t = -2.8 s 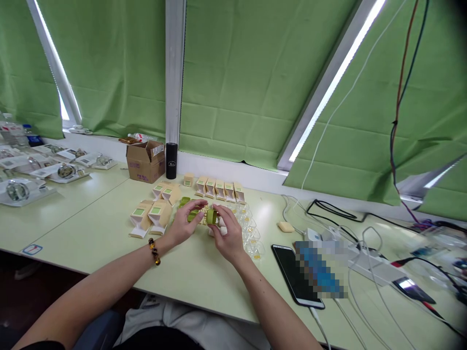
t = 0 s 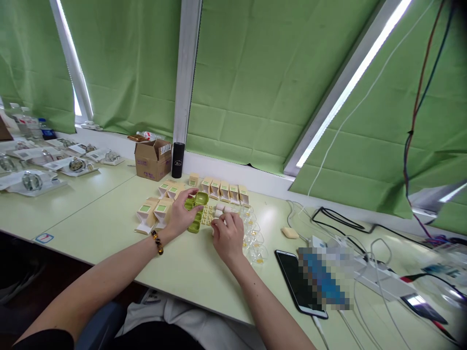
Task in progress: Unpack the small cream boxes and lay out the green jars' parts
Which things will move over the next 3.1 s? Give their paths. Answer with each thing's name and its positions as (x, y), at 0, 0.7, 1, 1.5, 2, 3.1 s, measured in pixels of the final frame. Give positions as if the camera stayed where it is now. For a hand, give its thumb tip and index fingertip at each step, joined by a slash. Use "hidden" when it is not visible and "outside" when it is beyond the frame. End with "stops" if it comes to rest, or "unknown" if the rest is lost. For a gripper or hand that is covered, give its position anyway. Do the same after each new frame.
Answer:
left hand: (201, 204)/(198, 190) (205, 201)/(201, 204) (198, 195)/(200, 198) (202, 196)/(199, 201) (188, 233)/(190, 240) (186, 189)/(188, 189)
right hand: (216, 221)/(212, 224) (212, 227)/(210, 229) (209, 233)/(205, 235) (189, 260)/(191, 262) (218, 224)/(216, 229) (213, 227)/(212, 233)

